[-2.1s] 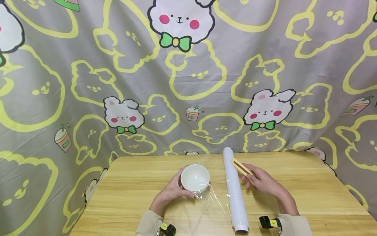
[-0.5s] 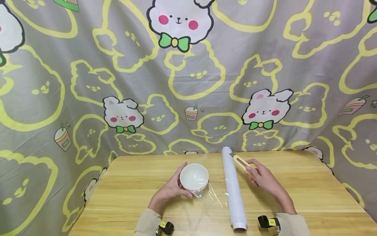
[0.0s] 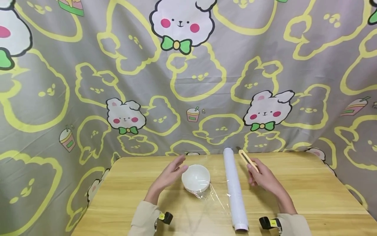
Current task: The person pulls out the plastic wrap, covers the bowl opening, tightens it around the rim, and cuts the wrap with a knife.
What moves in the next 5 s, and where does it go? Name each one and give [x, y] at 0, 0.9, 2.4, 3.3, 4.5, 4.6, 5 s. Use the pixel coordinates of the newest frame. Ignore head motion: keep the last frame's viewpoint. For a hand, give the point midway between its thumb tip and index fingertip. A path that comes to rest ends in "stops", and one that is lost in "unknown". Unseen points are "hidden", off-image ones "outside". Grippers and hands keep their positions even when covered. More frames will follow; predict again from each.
yellow utility knife: [250, 162] [227, 152] [229, 153] [227, 154] [227, 159] [226, 159] [226, 162]
left hand: [186, 161] [215, 148] [222, 156] stops
right hand: [248, 164] [228, 155] [230, 154] [227, 154] [228, 162] [228, 163] [228, 167]

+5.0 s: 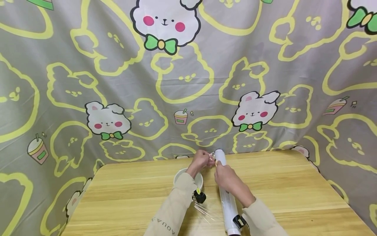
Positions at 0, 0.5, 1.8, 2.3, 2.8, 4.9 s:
yellow utility knife: [216, 165] [217, 168] [219, 184] [220, 190] [221, 198] hidden
right hand: [218, 170] [219, 173] [221, 185] [222, 192] [224, 198] unknown

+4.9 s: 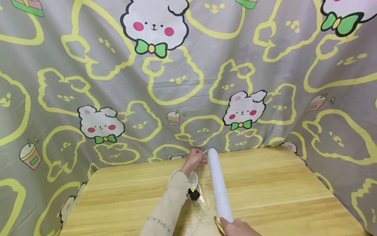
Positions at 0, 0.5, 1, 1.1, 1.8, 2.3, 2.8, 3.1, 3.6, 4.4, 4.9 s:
roll of plastic wrap: [220, 187] [220, 187] [220, 187] [220, 187] [239, 191] [247, 189] [251, 189] [238, 193] stops
yellow utility knife: hidden [224, 234] [234, 232] [234, 225] [235, 172] [252, 169] [263, 174] [261, 176] [255, 180] stops
clear plastic wrap sheet: [204, 188] [203, 187] [196, 187] stops
left hand: [204, 156] [200, 151] [193, 153] [191, 156] [177, 183] [177, 186] stops

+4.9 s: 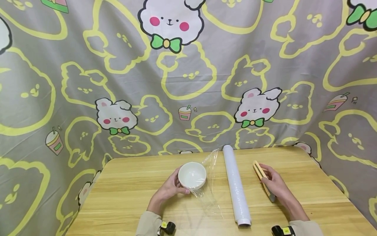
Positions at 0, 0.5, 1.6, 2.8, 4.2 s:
roll of plastic wrap: [235, 184] [235, 184] [246, 185] [254, 183] [254, 183]
right hand: [263, 173] [265, 174] [248, 165] [213, 182] [207, 195]

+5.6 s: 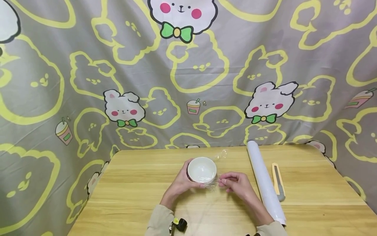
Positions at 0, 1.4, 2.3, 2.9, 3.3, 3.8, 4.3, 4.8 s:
right hand: [222, 181] [216, 183] [226, 168] [226, 170] [221, 172] [221, 171] [221, 175] [228, 173]

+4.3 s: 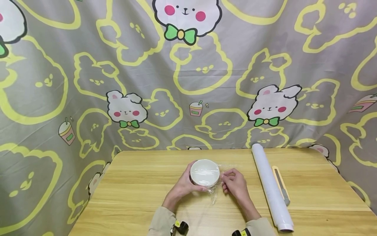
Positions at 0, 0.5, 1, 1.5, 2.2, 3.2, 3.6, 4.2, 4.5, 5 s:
right hand: [223, 178] [230, 176] [218, 190] [218, 197] [211, 192] [234, 170] [236, 172] [239, 166] [237, 169] [237, 164]

